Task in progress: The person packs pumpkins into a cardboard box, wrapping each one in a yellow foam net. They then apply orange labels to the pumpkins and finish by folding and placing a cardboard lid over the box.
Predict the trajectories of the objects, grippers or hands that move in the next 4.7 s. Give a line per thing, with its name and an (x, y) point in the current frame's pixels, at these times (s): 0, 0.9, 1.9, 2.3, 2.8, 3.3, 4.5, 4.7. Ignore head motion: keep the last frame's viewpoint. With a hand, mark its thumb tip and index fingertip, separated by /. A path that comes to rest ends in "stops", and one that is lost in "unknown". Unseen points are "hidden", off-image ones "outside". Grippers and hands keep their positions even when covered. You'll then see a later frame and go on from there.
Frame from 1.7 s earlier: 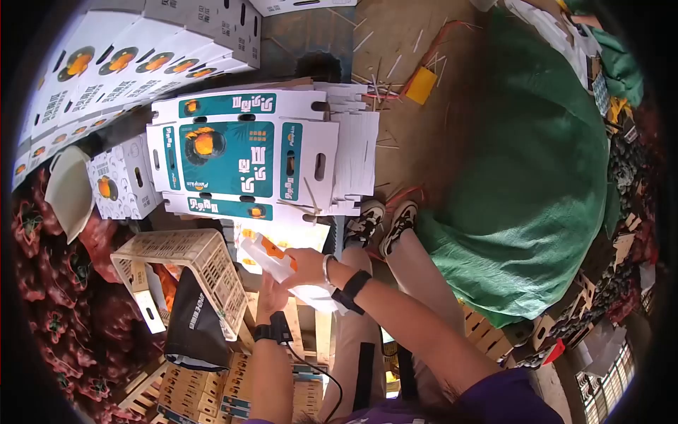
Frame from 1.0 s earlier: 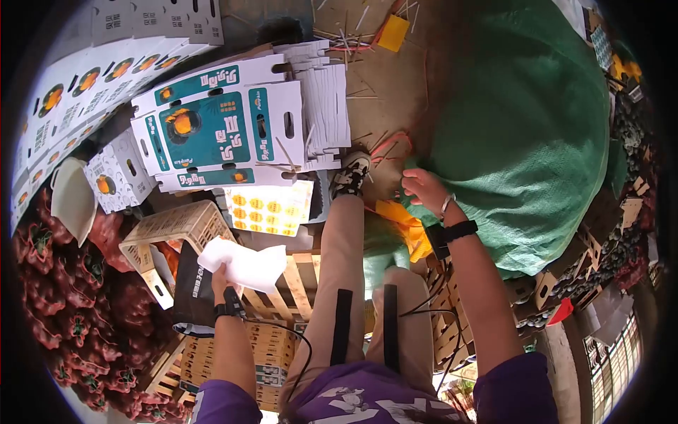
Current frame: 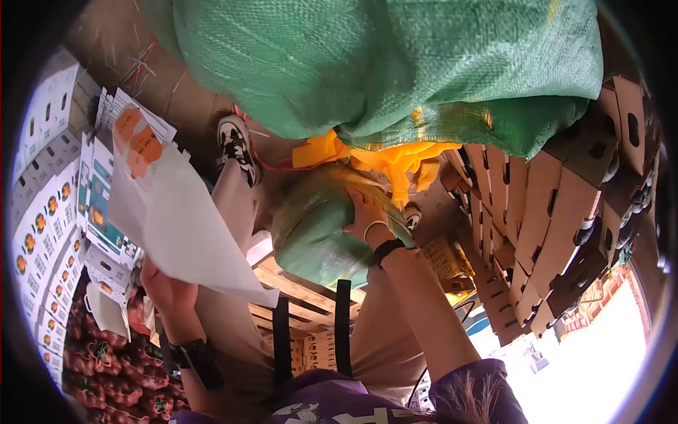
mostly used orange label sheet: (175, 212) (173, 246) (190, 225) (190, 225) (190, 225) (190, 225) hidden hidden
orange label sheet: (260, 247) (260, 247) (255, 247) (260, 245) (256, 251) (226, 284) (202, 223) (196, 220)
small stuffed green sack: (326, 225) (282, 230) stops
left hand: (146, 254)/(156, 227) (176, 267)/(174, 259) (248, 260)/(239, 244) (248, 252)/(247, 247) (244, 263)/(244, 262) (217, 299)/(216, 294) (212, 259)/(220, 250) (201, 250)/(202, 240)
right hand: (349, 229)/(354, 187) (357, 229)/(350, 215) (471, 167)/(475, 156) (481, 177)/(487, 166) (473, 163)/(476, 151) (472, 161)/(475, 148) (478, 162)/(477, 151) (477, 159)/(478, 149)

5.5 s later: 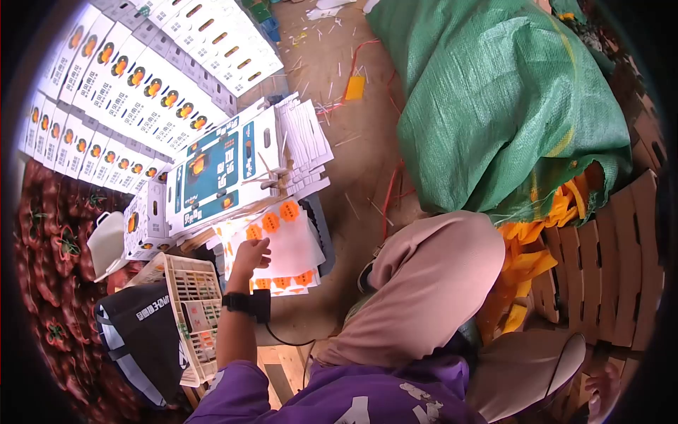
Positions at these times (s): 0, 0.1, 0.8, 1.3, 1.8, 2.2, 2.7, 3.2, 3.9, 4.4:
small stuffed green sack: (462, 339) (462, 339) (452, 316) (448, 300) (466, 321) (480, 336) (480, 336) (480, 336) hidden hidden
left hand: (268, 239)/(269, 246) (254, 220)/(255, 225) (258, 184)/(266, 187) (431, 114)/(458, 104) (605, 251)/(593, 227) (641, 234)/(628, 222) unknown
right hand: (601, 390)/(603, 368) (589, 375)/(597, 345) (464, 320)/(468, 290) (461, 318)/(456, 277) (471, 284)/(472, 273) unknown

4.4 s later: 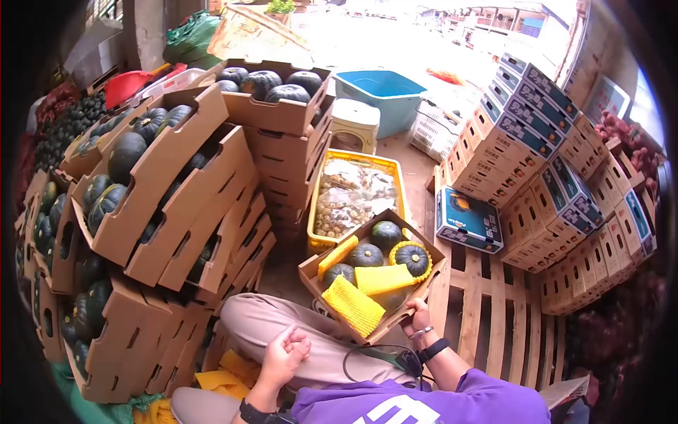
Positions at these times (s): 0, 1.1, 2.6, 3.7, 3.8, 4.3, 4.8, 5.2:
cardboard box of pumpkins: (371, 276) (246, 391) (250, 377) stops
dark green pumpkin: (386, 234) (202, 358) (202, 358) (224, 382) (234, 384) (220, 337) (239, 333) (233, 341)
dark green pumpkin: (366, 257) (222, 388) stops
dark green pumpkin: (340, 276) (206, 408) stops
dark green pumpkin: (390, 297) (270, 409) stops
yellow foam net: (383, 279) (269, 421) (232, 382) (214, 354) (222, 355) (233, 323) (235, 315) (225, 323)
yellow foam net: (337, 255) (184, 386) (184, 386) (184, 386) (184, 386) (184, 386) (184, 386) (192, 379)
yellow foam net: (353, 306) outside stops
left hand: (307, 342)/(295, 324) outside (217, 399)/(205, 378) (231, 399)/(191, 370) (237, 398)/(202, 369) (242, 352)/(205, 321) (256, 354)/(235, 329) (205, 374)/(194, 359)
right hand: (407, 300)/(408, 302) (287, 347)/(283, 343) (238, 369)/(216, 359) (237, 364)/(221, 350) (248, 379)/(217, 346) (263, 362)/(253, 342) (278, 349)/(259, 347) (257, 353)/(230, 347)

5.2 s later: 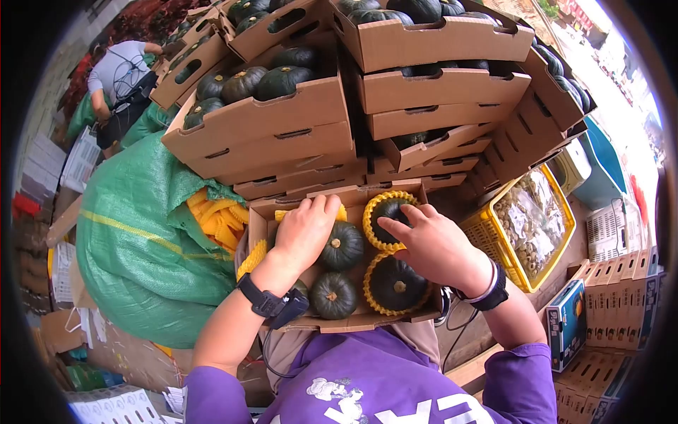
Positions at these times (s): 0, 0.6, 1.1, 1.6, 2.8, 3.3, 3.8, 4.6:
dark green pumpkin: (393, 220) (385, 215) (385, 215) (385, 215) (378, 222) (391, 216) stops
dark green pumpkin: (341, 245) (341, 245) (335, 242) (329, 239) (313, 233) (337, 229) (311, 237) hidden
yellow foam net: (390, 200) (390, 198) (390, 198) (390, 198) (367, 222) (393, 197) stops
yellow foam net: (309, 214) (329, 321) (304, 239) (238, 224) (324, 234) (316, 222) (300, 216) hidden
yellow foam net: (252, 261) (252, 261) (252, 261) (252, 261) (252, 261) (252, 261) (263, 288) (245, 280)
left hand: (323, 221)/(331, 201) (342, 304)/(334, 280) (272, 238)/(260, 224) (254, 243)/(254, 211) (328, 251)/(323, 201) (364, 253)/(362, 207) (262, 293)/(257, 277) (238, 325)/(248, 263)
right hand: (404, 249)/(387, 222) (356, 300)/(350, 282) (366, 239)/(361, 236) (334, 264)/(313, 216) (364, 238)/(358, 213) (384, 243)/(368, 219) (327, 291)/(299, 249) (279, 263)/(266, 244)

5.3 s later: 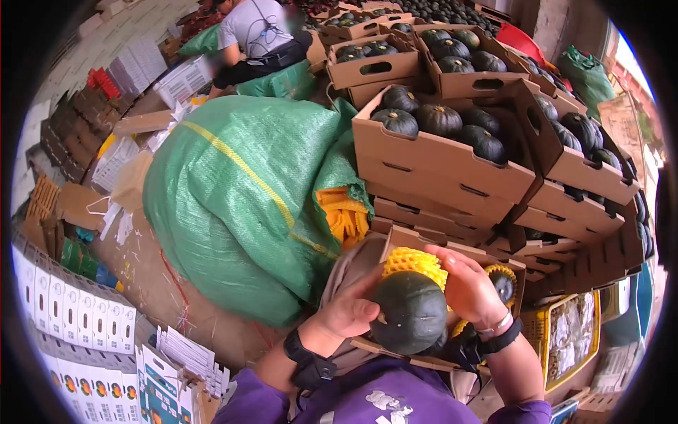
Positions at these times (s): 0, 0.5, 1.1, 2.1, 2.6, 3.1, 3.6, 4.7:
dark green pumpkin: (408, 310) (418, 296) (407, 272) (412, 274) stops
yellow foam net: hidden (474, 267) (462, 263) stops
yellow foam net: (414, 267) (429, 268) (422, 275) (408, 253) stops
yellow foam net: hidden hidden hidden (359, 248) (429, 337) (439, 320) (413, 291) (452, 313)
left hand: (372, 310)/(413, 262) (419, 305)/(410, 260) (420, 293)/(432, 258) (355, 238)/(356, 219) (454, 313)/(448, 305) (440, 324)/(444, 305) (406, 318)/(411, 282) (443, 351)/(442, 302)
right hand: (446, 258)/(427, 250) (457, 280)/(438, 249) (438, 297)/(437, 279) (433, 322)/(442, 275) (446, 327)/(449, 312) (448, 327)/(456, 309) (423, 356)/(423, 323) (455, 349)/(469, 334)

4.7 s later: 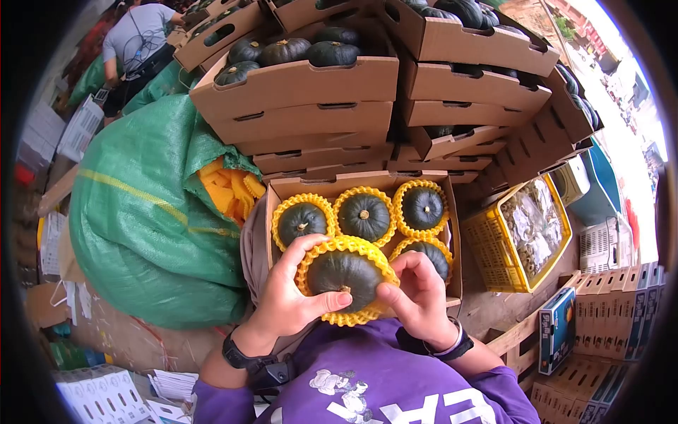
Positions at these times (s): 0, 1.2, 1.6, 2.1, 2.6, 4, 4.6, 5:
dark green pumpkin: (344, 280) (362, 286) (357, 276) stops
yellow foam net: (346, 249) (355, 306) (347, 253) (346, 314) (346, 314) (346, 314) (346, 314) (357, 258)
yellow foam net: hidden hidden (238, 191) (333, 309) (297, 261) (297, 240) (319, 293) (325, 285)
left hand: (352, 297)/(330, 240) (363, 315)/(363, 266) (243, 215)/(251, 205) (344, 293)/(331, 275) (285, 278)/(295, 234) (273, 298)/(274, 235) (321, 322)/(329, 258) (320, 307)/(330, 270)
right hand: (376, 288)/(385, 266) (373, 302)/(368, 261) (371, 296)/(369, 259) (360, 336)/(350, 315) (318, 250)/(320, 232) (330, 237)/(342, 231) (322, 291)/(307, 258) (359, 305)/(350, 294)

